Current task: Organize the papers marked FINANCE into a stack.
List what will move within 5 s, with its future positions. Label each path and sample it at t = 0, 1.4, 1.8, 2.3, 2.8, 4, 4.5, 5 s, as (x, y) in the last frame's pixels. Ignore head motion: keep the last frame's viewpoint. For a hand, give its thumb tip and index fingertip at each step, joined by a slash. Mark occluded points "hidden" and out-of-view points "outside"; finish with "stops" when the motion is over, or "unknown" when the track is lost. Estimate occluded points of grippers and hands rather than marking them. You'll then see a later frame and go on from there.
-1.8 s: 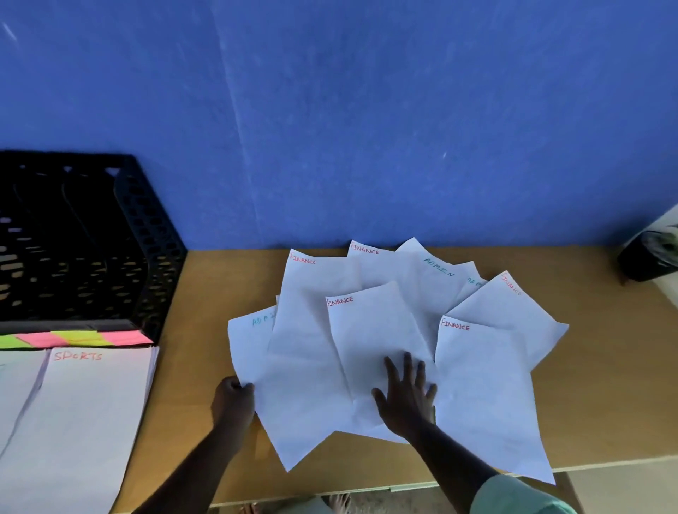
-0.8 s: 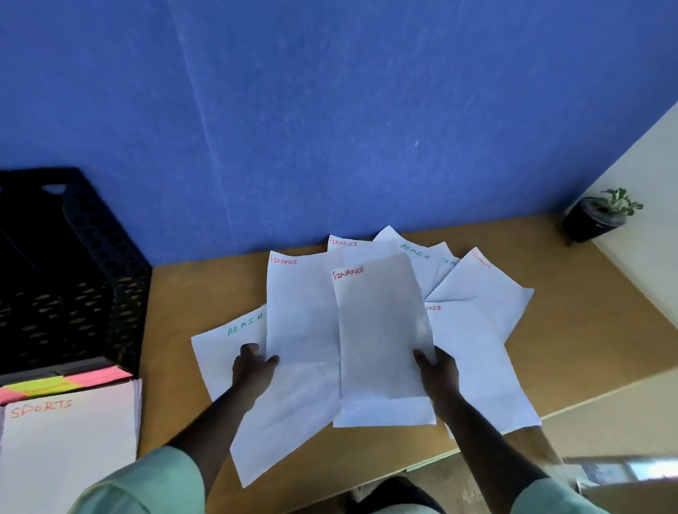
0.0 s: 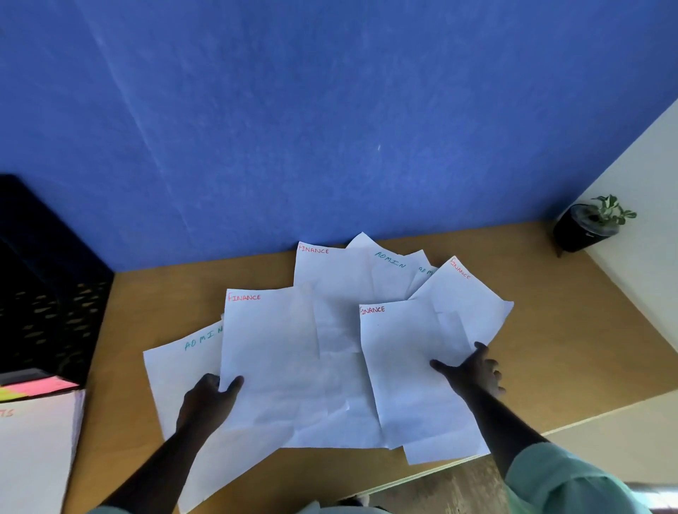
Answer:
white sheet marked FINANCE: (415, 371) (289, 363) (268, 375) (255, 381) (252, 375) hidden hidden hidden
white paper marked FINANCE (top of stack): (337, 295) (337, 295) (337, 295) (328, 308) (302, 315) (275, 301) (279, 329) (285, 324)
left hand: (241, 379)/(227, 391) (238, 370)/(248, 373) (236, 404)/(231, 390) (217, 415)/(213, 402) (224, 386)/(223, 385) (239, 325)/(218, 308) (252, 331)/(226, 316) (239, 351)/(231, 340)
right hand: (431, 365)/(475, 351) (334, 350)/(332, 343) (354, 335)/(380, 334) (371, 336)/(368, 341) (363, 352)/(359, 349) (301, 307)/(316, 299) (316, 321)/(322, 313) (322, 334)/(319, 317)

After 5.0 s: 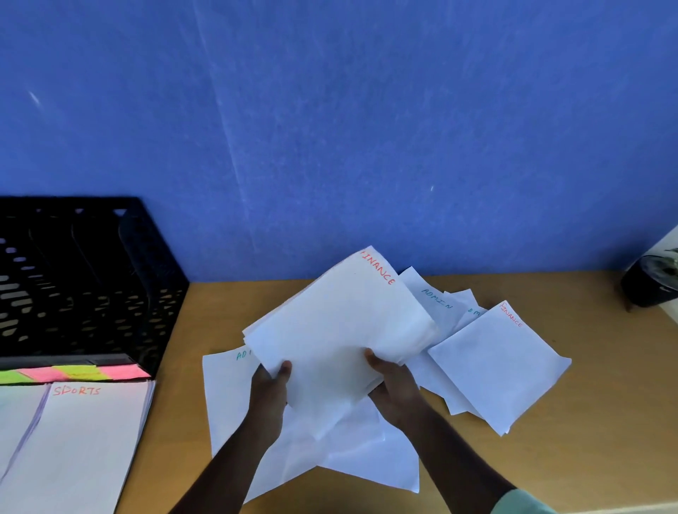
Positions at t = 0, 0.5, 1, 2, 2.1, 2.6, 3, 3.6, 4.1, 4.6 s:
white paper marked FINANCE (top of stack): (337, 337) (339, 325) (338, 359) (347, 330) (351, 328) (346, 310) (337, 334) (335, 337) (312, 371) (367, 388)
white sheet marked ADMIN: (254, 419) (254, 419) (254, 419) (254, 419) (254, 419) (254, 419) (254, 419) (254, 419) (254, 419) (268, 398)
left hand: (289, 362)/(282, 351) (287, 346)/(274, 330) (290, 375)/(283, 361) (303, 373)/(285, 353) (302, 368)/(273, 346) (307, 338)/(307, 325) (303, 361)/(301, 348) (296, 356)/(296, 344) (268, 379)/(266, 365) (262, 430)/(225, 406)
right hand: (366, 356)/(364, 340) (384, 347)/(390, 338) (386, 381)/(382, 372) (374, 353)/(375, 343) (381, 348)/(381, 341) (370, 329)/(372, 316) (367, 335)/(385, 306) (381, 316)/(382, 281) (357, 377)/(355, 381) (409, 410)/(401, 411)

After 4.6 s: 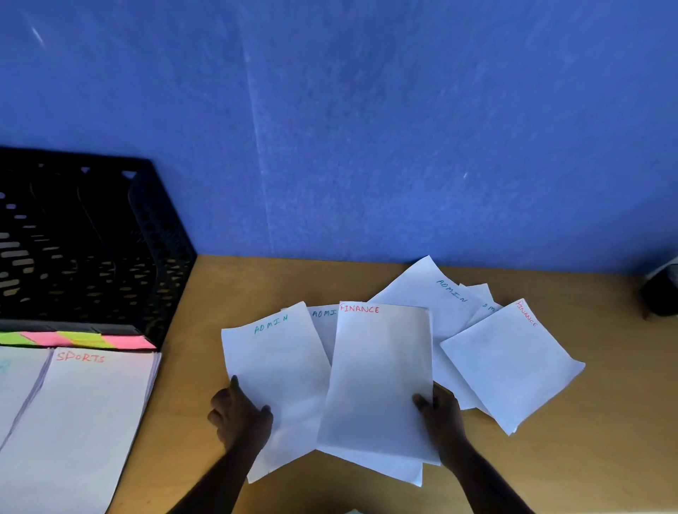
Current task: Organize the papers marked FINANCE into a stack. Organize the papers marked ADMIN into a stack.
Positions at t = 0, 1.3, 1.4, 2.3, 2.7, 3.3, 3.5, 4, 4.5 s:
white paper marked FINANCE (top of stack): (381, 379) (272, 416) (245, 428) (190, 446) (193, 431) stops
white sheet marked ADMIN: (281, 382) (373, 363) (373, 363) (373, 363) (373, 363) (364, 369) (369, 379) (350, 379) (282, 373)
white sheet marked ADMIN: (371, 458) (371, 458) (371, 458) (371, 458) (371, 458) (371, 458) (371, 458) (371, 458) (374, 384)
left hand: (270, 411)/(233, 383) (215, 424)/(215, 436) (189, 426)/(188, 437) (142, 460)/(150, 449) (193, 434)/(199, 431) (310, 400)/(304, 393) (330, 395)/(323, 389) (321, 391)/(318, 396) (245, 405)/(240, 387)
right hand: (421, 403)/(414, 404) (313, 424)/(315, 425) (288, 434)/(297, 437) (238, 448)/(239, 456) (312, 428)/(328, 401) (341, 458)/(353, 436) (363, 443)/(363, 436) (396, 409)/(391, 398) (348, 448)/(353, 393)

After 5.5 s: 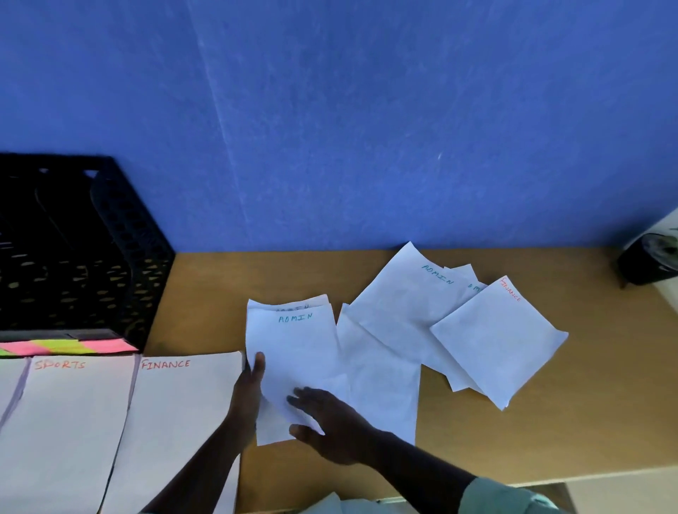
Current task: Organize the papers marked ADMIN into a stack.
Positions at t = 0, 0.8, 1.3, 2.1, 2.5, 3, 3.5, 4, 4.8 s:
white sheet with small FINANCE label: (499, 340) (499, 340) (499, 340) (499, 340) (499, 340) (499, 340) (508, 344) (424, 376) (485, 331)
white sheet marked ADMIN: (297, 371) (317, 385) (313, 386) hidden hidden hidden hidden hidden hidden
white paper marked ADMIN (top of stack): (405, 300) (394, 291) (386, 365) (335, 394) (336, 395) (329, 396) (336, 396) (323, 411) (300, 404)
pair of white sheets marked ADMIN: (466, 287) (466, 287) (466, 287) (466, 287) (466, 287) (451, 313) (449, 307) (367, 335) (348, 380)
left hand: (273, 362)/(271, 358) (274, 381)/(276, 386) (281, 390)/(277, 381) (299, 391)/(292, 377) (296, 388)/(296, 380) (293, 385)/(287, 391) (298, 388)/(296, 394) (310, 361)/(315, 372) (301, 368)/(309, 381)
right hand: (298, 422)/(292, 392) (402, 353)/(384, 334) (354, 429)/(349, 396) (370, 383)/(373, 376) (396, 344)/(384, 359) (438, 374)/(452, 346) (454, 370)/(441, 363) (356, 391)/(347, 385) (359, 444)/(344, 443)

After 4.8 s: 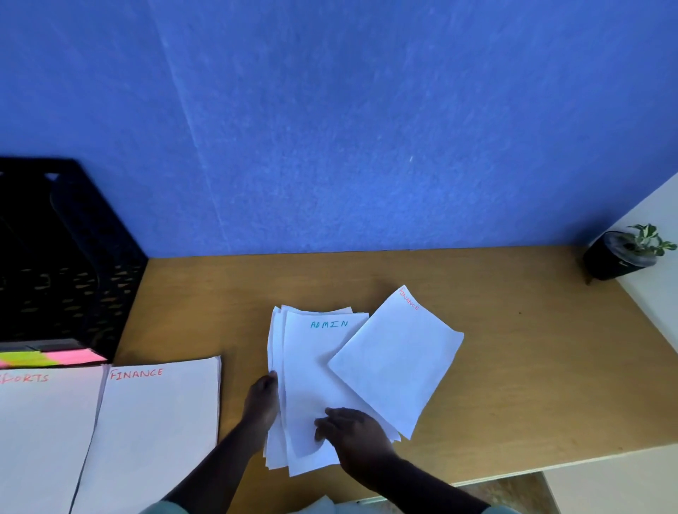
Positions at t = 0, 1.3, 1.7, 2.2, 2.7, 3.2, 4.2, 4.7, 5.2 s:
pair of white sheets marked ADMIN: (323, 382) (326, 312) (334, 329) (337, 328) (328, 324) (327, 338) (331, 336) (342, 322) (341, 314)
left hand: (277, 371)/(286, 384) (282, 330)/(287, 339) (286, 333)/(278, 322) (282, 347)/(270, 341) (260, 332)/(254, 331) (263, 341)/(258, 335) (263, 335)/(259, 331) (270, 339)/(239, 329) (289, 315)/(295, 312)
right hand: (336, 446)/(320, 445) (360, 321)/(364, 305) (357, 333)/(361, 323) (361, 340)/(366, 324) (373, 330)/(378, 315) (378, 347)/(375, 335) (380, 341)/(407, 337) (371, 329)/(377, 311) (374, 313)/(375, 301)

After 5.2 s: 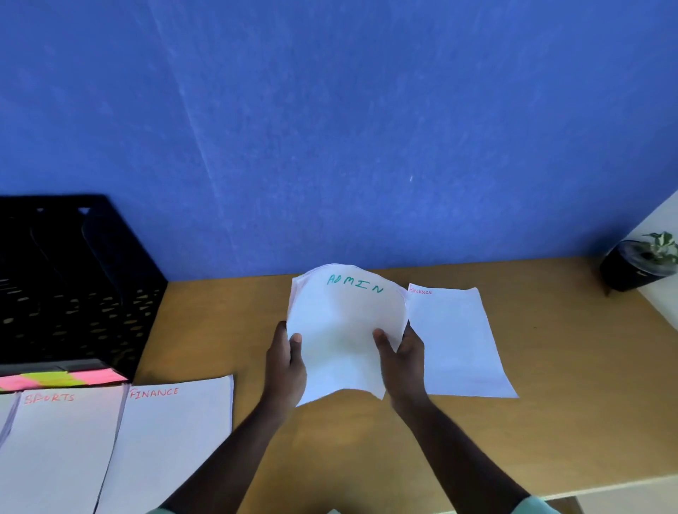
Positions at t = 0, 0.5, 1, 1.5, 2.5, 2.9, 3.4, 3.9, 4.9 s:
white sheet with small FINANCE label: (458, 341) (458, 341) (458, 341) (458, 341) (454, 340) (380, 371) (225, 403) (80, 448) (136, 476)
pair of white sheets marked ADMIN: (344, 331) (339, 344) (320, 410) (294, 444) (303, 443) stops
left hand: (294, 332)/(301, 329) (290, 359)/(291, 350) (259, 403)/(265, 403) (241, 431)/(238, 430) (308, 413)/(311, 415) (315, 379)/(314, 389) (202, 423)/(210, 406) (53, 490)/(81, 461) (80, 496)/(95, 472)
right hand: (378, 329)/(378, 317) (371, 365)/(369, 355) (351, 407)/(351, 405) (337, 433)/(337, 433) (436, 394)/(436, 397) (359, 427)/(356, 422) (225, 475)/(221, 477) (174, 440)/(168, 439) (213, 454)/(222, 454)

